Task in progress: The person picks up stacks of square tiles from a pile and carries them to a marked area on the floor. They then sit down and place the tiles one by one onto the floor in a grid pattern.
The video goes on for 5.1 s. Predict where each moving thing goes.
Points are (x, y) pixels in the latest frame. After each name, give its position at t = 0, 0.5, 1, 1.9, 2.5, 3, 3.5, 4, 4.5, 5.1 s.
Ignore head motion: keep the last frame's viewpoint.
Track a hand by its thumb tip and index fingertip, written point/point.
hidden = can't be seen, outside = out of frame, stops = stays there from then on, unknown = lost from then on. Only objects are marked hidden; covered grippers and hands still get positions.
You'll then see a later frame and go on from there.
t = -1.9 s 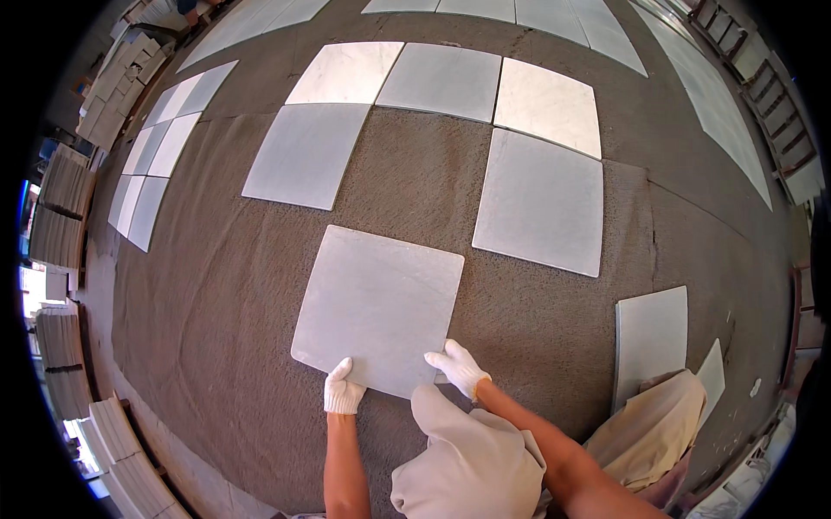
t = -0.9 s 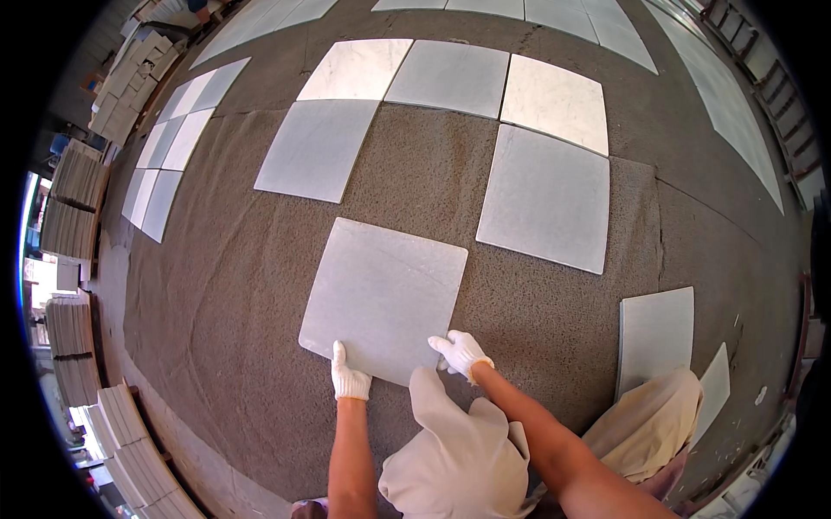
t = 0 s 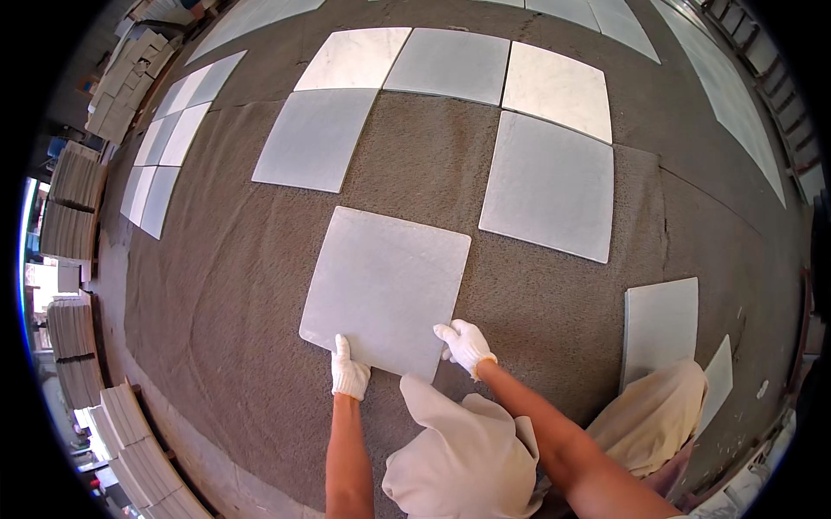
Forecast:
left hand: (341, 336)/(345, 330) (345, 335)/(353, 330) (347, 339)/(358, 339) (349, 341)/(354, 341) (349, 340)/(354, 339) (349, 340)/(355, 340) (348, 340)/(353, 341) (346, 342)/(352, 342) (347, 344)/(353, 343) (351, 345)/(358, 357)
right hand: (437, 329)/(443, 340) (440, 325)/(448, 337) (438, 323)/(450, 336) (436, 323)/(451, 331) (435, 324)/(450, 334) (440, 320)/(449, 337) (440, 321)/(448, 335) (441, 324)/(448, 337) (440, 325)/(449, 336) (447, 319)/(458, 330)

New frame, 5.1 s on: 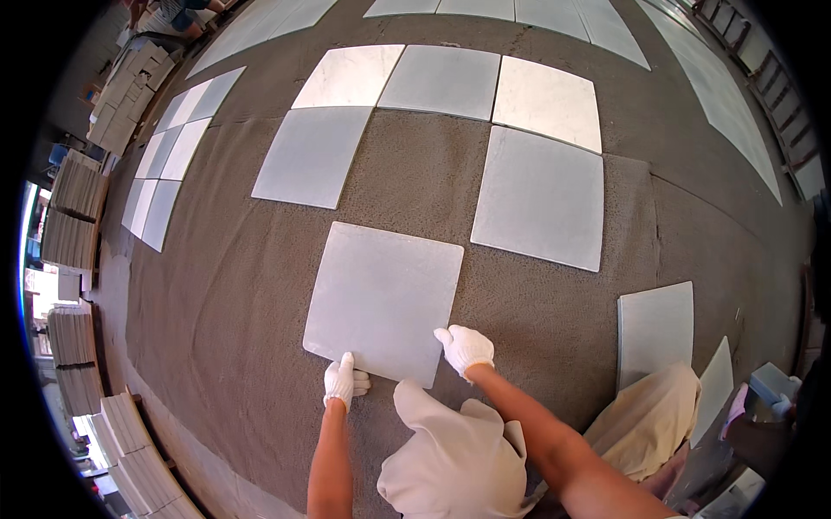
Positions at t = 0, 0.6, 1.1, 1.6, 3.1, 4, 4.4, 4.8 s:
light grey square tile: (384, 302) (408, 291) stops
grey square stone tile: (656, 333) (656, 333) (656, 333) (656, 333) (656, 333) (648, 337) (640, 338) (639, 339)
left hand: (349, 356)/(356, 368) (498, 328)/(495, 325) outside/(602, 517) (571, 475)/(565, 471) (576, 436)/(561, 430) (618, 413)/(604, 405) (612, 392)/(587, 384) (607, 397)/(591, 391)
right hand: (441, 330)/(453, 340) (537, 398)/(543, 379) (532, 401)/(540, 378) (533, 404)/(540, 381) (674, 320)/(673, 309) (664, 377)/(673, 364) (673, 380)/(673, 367) (675, 377)/(677, 366)

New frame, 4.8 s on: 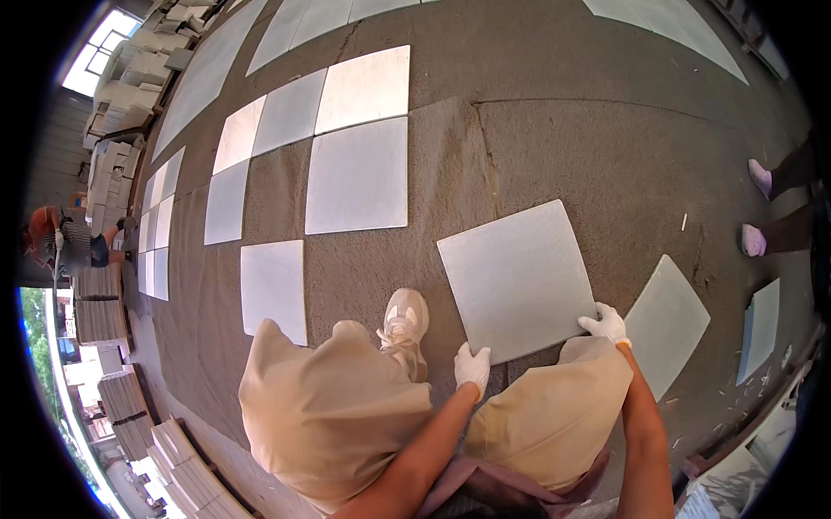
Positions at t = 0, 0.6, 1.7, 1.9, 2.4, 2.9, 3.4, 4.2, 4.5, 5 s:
grey square stone tile: (517, 282) (515, 281) (529, 268) (527, 253) (504, 197) (511, 205) (524, 215) (726, 224) (745, 225) (728, 215)
grey square stone tile: hidden hidden (532, 281) (531, 265) (509, 211) (517, 223) (528, 237) (717, 255) (735, 257) (720, 248)
left hand: (483, 349)/(472, 343) (478, 338)/(475, 343) (459, 301)/(461, 308) (449, 284)/(457, 289) (429, 223)/(444, 230) (435, 233)/(446, 248) (447, 253)/(442, 270) (666, 235)/(659, 273) (688, 232)/(673, 277) (652, 238)/(641, 273)
right hand: (582, 322)/(594, 307) (580, 322)/(595, 308) (605, 260)/(598, 271) (606, 231)/(603, 237) (576, 161)/(578, 172) (590, 182)/(595, 190) (600, 211)/(594, 224) (776, 279)/(762, 285) (793, 278)/(781, 286) (794, 249)/(780, 260)

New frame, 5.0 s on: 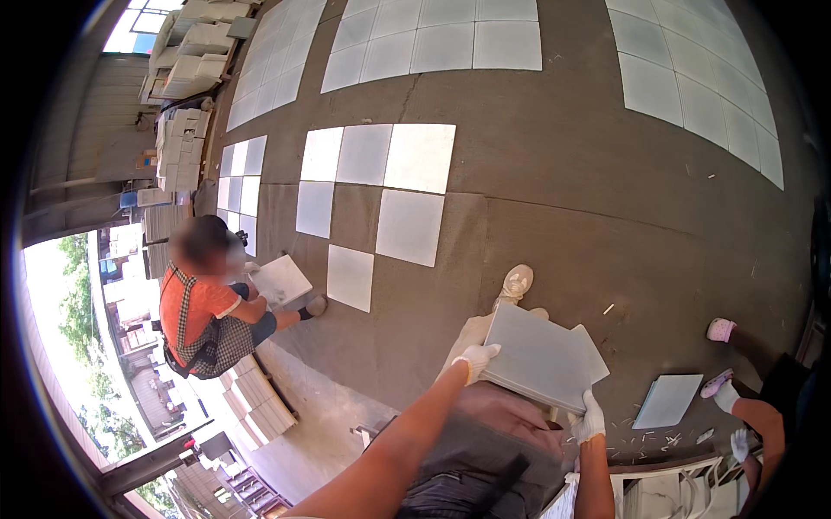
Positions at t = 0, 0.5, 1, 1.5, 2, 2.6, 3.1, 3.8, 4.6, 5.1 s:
grey square stone tile: (536, 356) (516, 332) (521, 308) (576, 281) (597, 247) (563, 225) (561, 212) (559, 211) (551, 212) (564, 217)
grey square stone tile: (535, 362) (515, 339) (521, 315) (578, 290) (600, 254) (564, 232) (562, 219) (561, 220) (559, 246) (561, 267)
left hand: (498, 346)/(499, 351) (472, 326)/(476, 335) (468, 310)/(476, 320) (518, 302)/(526, 308) (548, 272)/(553, 279) (513, 244)/(519, 246) (509, 231)/(512, 237) (510, 234)/(503, 239) (521, 250)/(525, 251) (521, 264)/(525, 266)
right hand: (590, 389)/(582, 386) (574, 369)/(568, 367) (584, 330)/(579, 327) (632, 284)/(624, 286) (644, 235)/(638, 242) (599, 216)/(602, 213) (592, 207)/(598, 202) (590, 202)/(597, 200) (585, 217)/(591, 213) (589, 210)/(585, 215)

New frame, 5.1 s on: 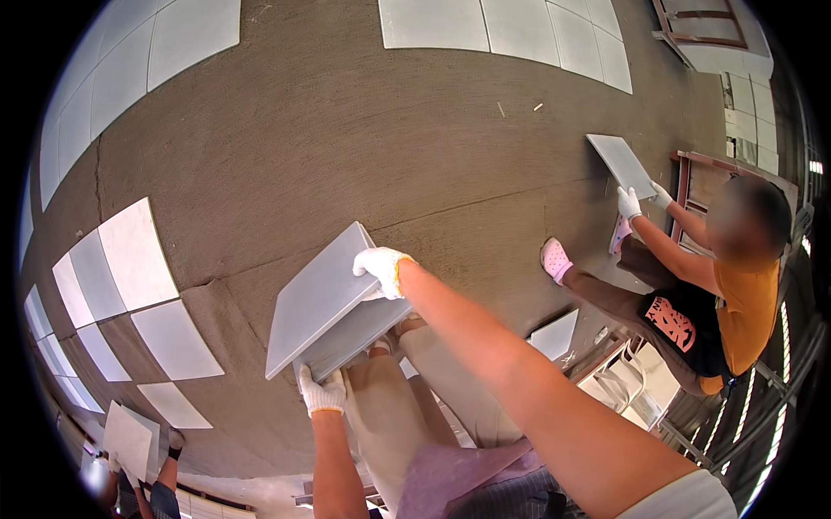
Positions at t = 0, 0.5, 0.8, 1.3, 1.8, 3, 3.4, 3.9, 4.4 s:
grey square stone tile: (321, 297) (328, 297) (325, 298) (315, 296) (313, 316) (538, 306) (533, 276) (516, 254) (496, 247)
grey square stone tile: (353, 333) (353, 338) (359, 333) (364, 338) (374, 287) (302, 271) (288, 262) (299, 253) (293, 263)
left hand: (302, 365)/(309, 357) (299, 363)/(304, 354) (304, 364)/(308, 356) (319, 366)/(321, 357) (314, 366)/(320, 350) (257, 302)/(259, 290) (246, 294)/(246, 287) (266, 279)/(259, 278) (267, 294)/(259, 296)
right hand: (354, 269)/(352, 271) (358, 271)/(360, 276) (370, 262)/(368, 268) (351, 256)/(346, 265) (332, 339)/(325, 338) (549, 333)/(539, 318) (543, 302)/(534, 291) (517, 273)/(510, 265) (503, 259)/(496, 252)

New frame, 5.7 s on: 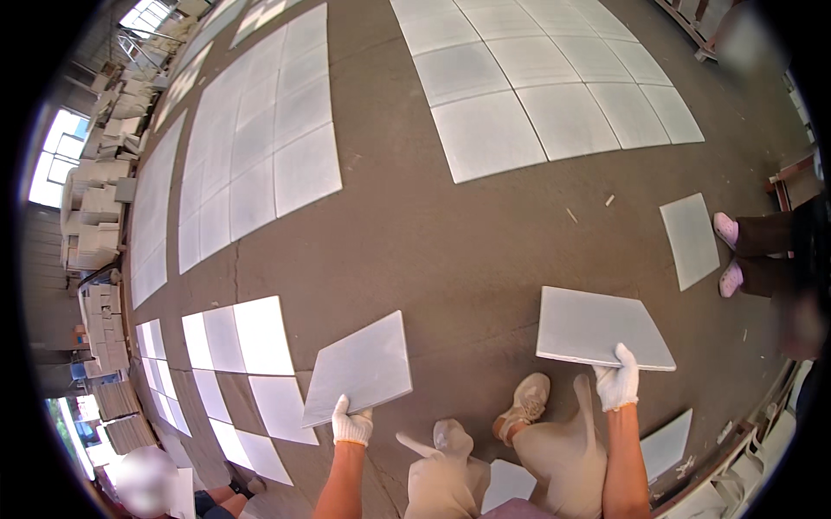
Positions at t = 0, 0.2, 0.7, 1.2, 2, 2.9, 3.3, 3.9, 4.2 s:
grey square stone tile: (601, 328) (611, 314) (622, 312) (570, 323) (534, 316) (529, 321) (526, 321) (528, 315) (519, 317)
grey square stone tile: (361, 367) (362, 354) (377, 357) stops
left hand: (343, 396)/(346, 389) (348, 384)/(351, 378) (409, 392)/(413, 390) (502, 317)/(493, 294) (484, 319)/(492, 313) (491, 320)/(498, 315) (487, 319)/(495, 314) (498, 309)/(504, 305) (493, 312)/(497, 309)
right hand: (621, 346)/(614, 336) (632, 329)/(627, 317) (650, 328)/(645, 306) (592, 317)/(584, 305) (560, 313)/(548, 307) (566, 317)/(549, 312) (561, 318)/(544, 312) (569, 307)/(555, 307) (566, 304)/(558, 307)

